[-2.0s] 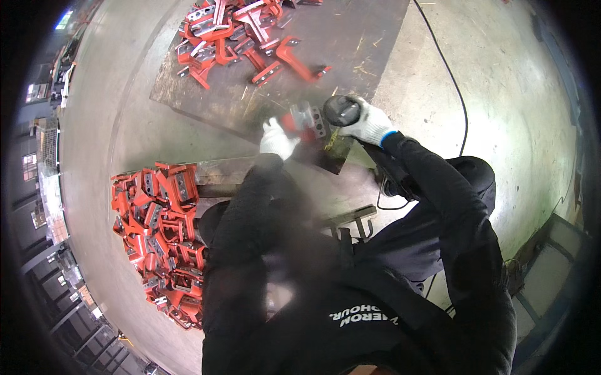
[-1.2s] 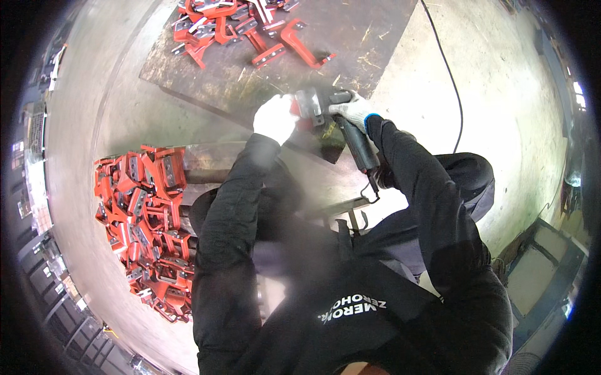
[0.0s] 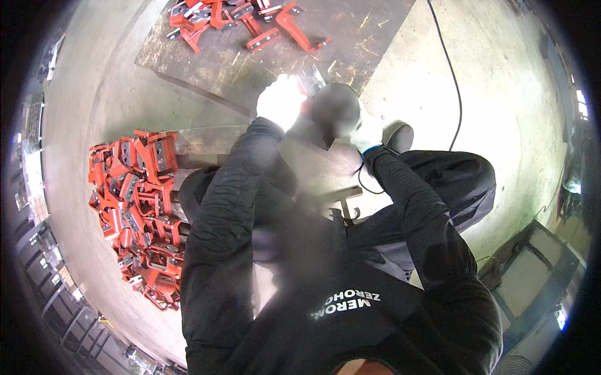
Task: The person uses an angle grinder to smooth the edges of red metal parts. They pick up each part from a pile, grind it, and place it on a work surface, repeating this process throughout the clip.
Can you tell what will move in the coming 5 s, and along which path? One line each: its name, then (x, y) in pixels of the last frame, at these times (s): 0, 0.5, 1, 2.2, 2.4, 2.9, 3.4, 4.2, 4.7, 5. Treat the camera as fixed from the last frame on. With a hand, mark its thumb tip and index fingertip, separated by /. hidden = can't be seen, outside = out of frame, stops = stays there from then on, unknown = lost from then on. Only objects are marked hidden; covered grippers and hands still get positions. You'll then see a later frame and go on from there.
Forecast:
black angle grinder: (340, 122) (343, 120) (337, 120) (329, 87) (326, 86) (326, 96) (417, 93) (471, 100) (433, 69) (424, 55)
red metal bracket: (307, 86) (309, 82) (312, 84) (310, 83) (310, 82) (307, 85) (306, 83) outside hidden hidden
left hand: (303, 97)/(292, 80) (304, 96)/(297, 79) (303, 94)/(295, 79) (299, 98)/(292, 79) (299, 98)/(292, 79) (297, 101)/(291, 84) (308, 99)/(297, 84) outside (218, 255)/(198, 260) (222, 295)/(220, 299)
right hand: (339, 124)/(352, 94) (315, 97)/(320, 78) (330, 126)/(325, 103) (329, 93)/(329, 65) (323, 88)/(322, 62) (322, 104)/(322, 79) (415, 52)/(417, 56) (497, 62)/(481, 53) (435, 26)/(423, 16) (417, 16)/(406, 10)

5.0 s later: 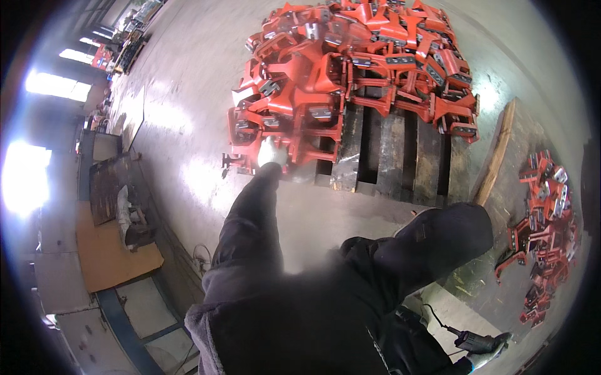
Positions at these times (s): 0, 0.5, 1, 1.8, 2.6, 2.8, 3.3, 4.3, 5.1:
black angle grinder: (481, 343) (472, 361) (470, 348) (478, 325) (481, 329) (478, 330) (477, 322) stops
red metal bracket: hidden hidden hidden (469, 97) (508, 264) (512, 260) (519, 261) (513, 262) (509, 258)
left hand: (283, 143)/(273, 137) (234, 127)/(220, 125) (242, 124)/(234, 116) (450, 104)/(465, 84) (502, 259)/(515, 253) (505, 256)/(516, 249) (511, 259)/(526, 251) (505, 258)/(520, 252) (502, 257)/(517, 252)
right hand: (503, 341)/(506, 333) (491, 349)/(500, 346) (494, 345)/(490, 343) (501, 322)/(504, 323) (501, 325)/(501, 317) (500, 325)/(498, 316) (496, 314)/(502, 313) (493, 312)/(501, 306) (494, 317)/(502, 308)

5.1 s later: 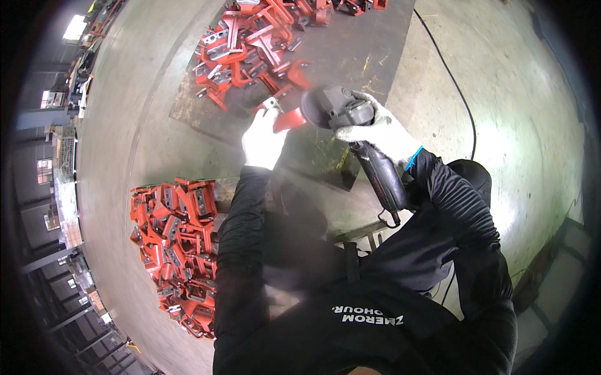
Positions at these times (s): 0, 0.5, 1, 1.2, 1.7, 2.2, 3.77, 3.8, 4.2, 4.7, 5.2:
black angle grinder: (370, 152) (372, 143) (375, 146) (372, 141) (369, 139) (368, 122) (367, 128) (365, 127) (361, 125) (373, 110) (350, 141)
red metal bracket: (286, 115) (289, 113) (279, 111) (290, 126) (314, 134) (316, 120) (318, 122) (318, 122) (319, 123) (293, 112) (281, 117)
left hand: (288, 129)/(275, 109) (281, 129)/(272, 112) (274, 122)/(257, 100) (290, 129)/(283, 116) (304, 131)/(307, 123) (293, 124)/(306, 117) (304, 128)/(313, 117) (304, 128)/(312, 117) (300, 127)/(313, 118) (267, 119)/(279, 113) (274, 117)/(269, 110)
right hand: (345, 137)/(346, 98) (355, 111)/(352, 103) (354, 117)/(355, 96) (349, 113)/(363, 82) (346, 111)/(362, 78) (352, 119)/(366, 74) (358, 132)/(351, 86) (359, 131)/(351, 86) (354, 133)/(348, 84) (358, 125)/(371, 81) (341, 158)/(340, 111)

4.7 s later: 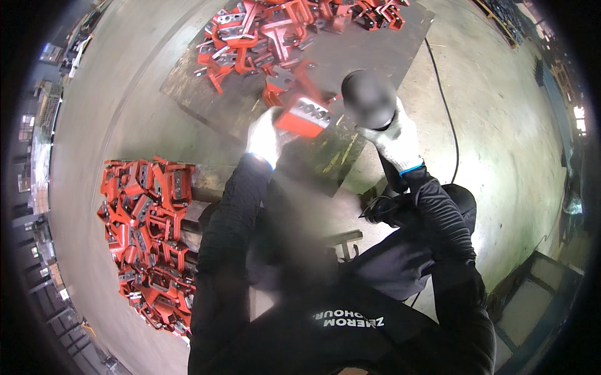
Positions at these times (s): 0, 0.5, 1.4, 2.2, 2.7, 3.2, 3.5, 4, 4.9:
black angle grinder: (378, 122) (351, 146) (365, 155) (349, 128) (357, 137) (359, 138) (364, 135) (368, 136) (355, 140)
red metal bracket: (298, 108) (281, 110) (292, 108) (296, 106) (293, 102) (279, 100) (284, 103) (282, 94) (281, 95)
left hand: (270, 109)/(283, 106) (275, 109)/(271, 101) (267, 104)/(280, 101) (291, 102)/(301, 102) (277, 103)/(289, 102) (262, 98)/(279, 99) (265, 99)/(280, 100) (282, 103)/(270, 99) (290, 106)/(265, 102)
right hand: (362, 132)/(382, 94) (339, 161)/(346, 116) (354, 143)/(366, 109) (327, 139)/(345, 92) (337, 145)/(358, 101) (339, 153)/(358, 102) (344, 149)/(364, 98) (355, 151)/(369, 107) (341, 157)/(355, 112)

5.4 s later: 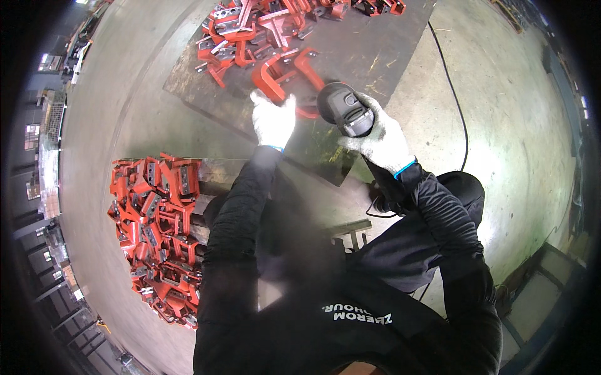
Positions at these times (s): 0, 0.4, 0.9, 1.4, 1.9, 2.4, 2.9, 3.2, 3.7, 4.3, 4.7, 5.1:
black angle grinder: (358, 128) (365, 121) (373, 138) (374, 143) (374, 153) (371, 151) (371, 150) (372, 155) (370, 160) (354, 137) (359, 133) (358, 134)
red metal bracket: (284, 82) (291, 85) (325, 134) (324, 134) (314, 105) (289, 82) (298, 89) (327, 104) (329, 107) (316, 93) (319, 97) (320, 102)
left hand: (291, 96)/(254, 92) (294, 100)/(264, 85) (292, 136)/(309, 126) (293, 136)/(307, 127) (286, 120)/(297, 104) (290, 100)/(271, 81) (293, 105)/(276, 86) (316, 121)/(303, 97) (320, 125)/(307, 98) (303, 110)/(288, 86) (307, 114)/(294, 89) (307, 120)/(297, 96)
right hand: (345, 143)/(354, 100) (350, 135)/(365, 93) (350, 127)/(364, 87) (355, 123)/(366, 89) (356, 121)/(356, 105) (354, 132)/(356, 112) (351, 135)/(359, 107) (339, 129)/(344, 95) (336, 143)/(339, 108) (340, 150)/(349, 108) (344, 144)/(353, 103) (345, 143)/(353, 98)

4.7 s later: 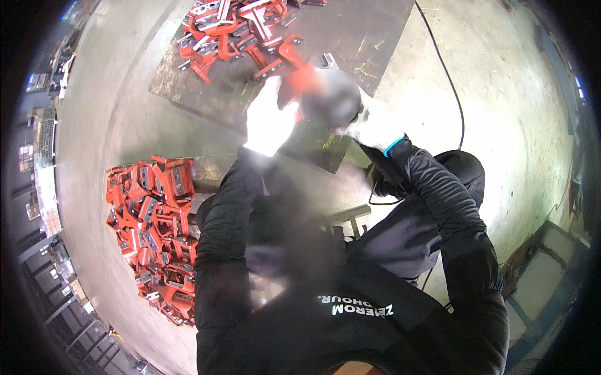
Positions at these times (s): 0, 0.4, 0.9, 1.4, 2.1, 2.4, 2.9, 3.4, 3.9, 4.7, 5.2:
black angle grinder: (349, 117) (349, 118) (354, 116) (389, 114) (461, 116) (455, 98) (405, 85) (417, 75) (435, 91) (393, 92) (391, 101)
red metal bracket: (305, 84) (306, 89) (319, 106) (315, 88) (275, 32) (254, 7) hidden hidden hidden hidden hidden
red metal bracket: hidden hidden hidden hidden hidden hidden (183, 317) (179, 319) (163, 306) (133, 196) (133, 196)
left hand: (294, 102)/(278, 79) (295, 109)/(282, 85) (305, 121)/(293, 95) (303, 110)/(284, 87) outside (282, 28)/(283, 18) (233, 292)/(225, 293) (204, 305)/(198, 308) (181, 301)/(180, 301) (186, 308)/(185, 302) (195, 308)/(194, 306)
right hand: (335, 131)/(341, 87) (335, 129)/(341, 82) (343, 107)/(345, 78) (374, 86)/(396, 69) (486, 75)/(476, 78) (482, 60)/(467, 56) (403, 43)/(391, 36) (407, 33)/(385, 24) (419, 52)/(411, 42) (381, 50)/(389, 55) (368, 49)/(374, 46)

